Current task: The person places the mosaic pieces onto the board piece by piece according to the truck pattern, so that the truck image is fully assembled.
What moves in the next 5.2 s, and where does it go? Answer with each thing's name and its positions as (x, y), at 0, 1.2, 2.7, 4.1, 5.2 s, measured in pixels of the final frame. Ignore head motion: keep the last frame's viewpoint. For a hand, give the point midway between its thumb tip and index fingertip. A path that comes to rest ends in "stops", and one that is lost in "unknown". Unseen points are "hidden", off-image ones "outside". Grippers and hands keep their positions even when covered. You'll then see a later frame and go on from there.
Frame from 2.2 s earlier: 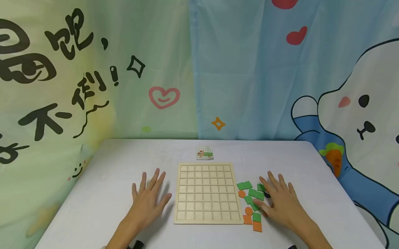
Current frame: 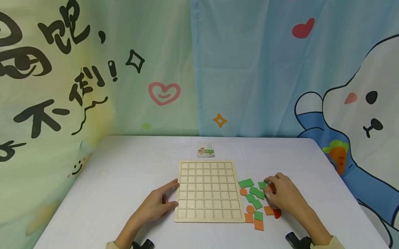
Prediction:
green square tile: (262, 185) (262, 184) (246, 184) (234, 186) (232, 187)
right hand: (267, 185) (267, 184) (250, 186) (239, 185) (238, 186)

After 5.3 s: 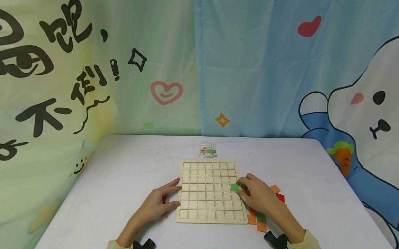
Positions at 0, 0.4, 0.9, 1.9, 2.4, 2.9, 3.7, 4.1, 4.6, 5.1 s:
green square tile: hidden hidden hidden (252, 183) (252, 183) (253, 182) (249, 185) (245, 188) (240, 192) (237, 195)
right hand: (240, 187) (240, 187) (246, 184) (256, 181) (256, 182) (257, 182) (254, 185) (250, 188) (245, 191) (242, 194)

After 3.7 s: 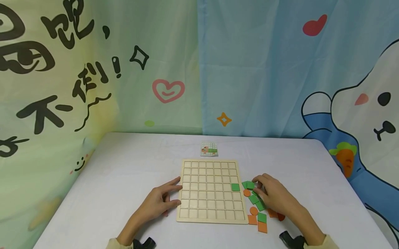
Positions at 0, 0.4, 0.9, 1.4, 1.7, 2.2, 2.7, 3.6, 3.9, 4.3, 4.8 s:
green square tile: (251, 185) (246, 188) (241, 192) (238, 195) stops
right hand: (255, 185) (251, 188) (246, 191) (243, 194) (243, 194) (242, 194) (241, 195) (252, 186) stops

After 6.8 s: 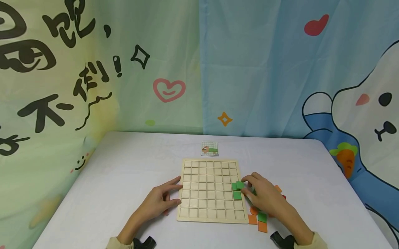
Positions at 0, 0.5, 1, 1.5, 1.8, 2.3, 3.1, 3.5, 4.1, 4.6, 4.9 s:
green square tile: (240, 185) (236, 186) (231, 187) (229, 187) stops
right hand: (244, 184) (241, 186) (236, 186) (234, 186) (233, 185) (233, 185) (232, 186) (232, 185) (245, 182) (257, 186) (261, 190)

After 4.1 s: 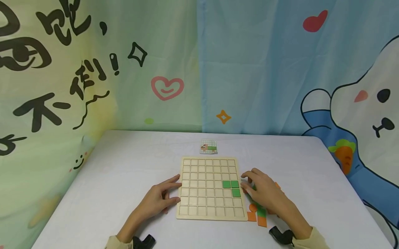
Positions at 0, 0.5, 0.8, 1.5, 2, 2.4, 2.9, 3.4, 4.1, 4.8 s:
green square tile: hidden hidden hidden (264, 192) (264, 192) (264, 192) (265, 191) (265, 188) (246, 187) (234, 189)
right hand: (244, 179) (256, 184) (260, 187) (266, 194) (268, 195) (268, 194) (269, 193) (269, 189) (250, 187) (239, 189)

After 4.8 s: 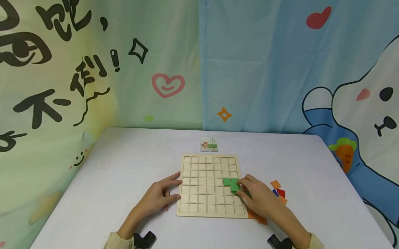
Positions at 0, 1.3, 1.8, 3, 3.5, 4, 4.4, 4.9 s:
right hand: (240, 187) (233, 189) (233, 189) (255, 188) (261, 187) stops

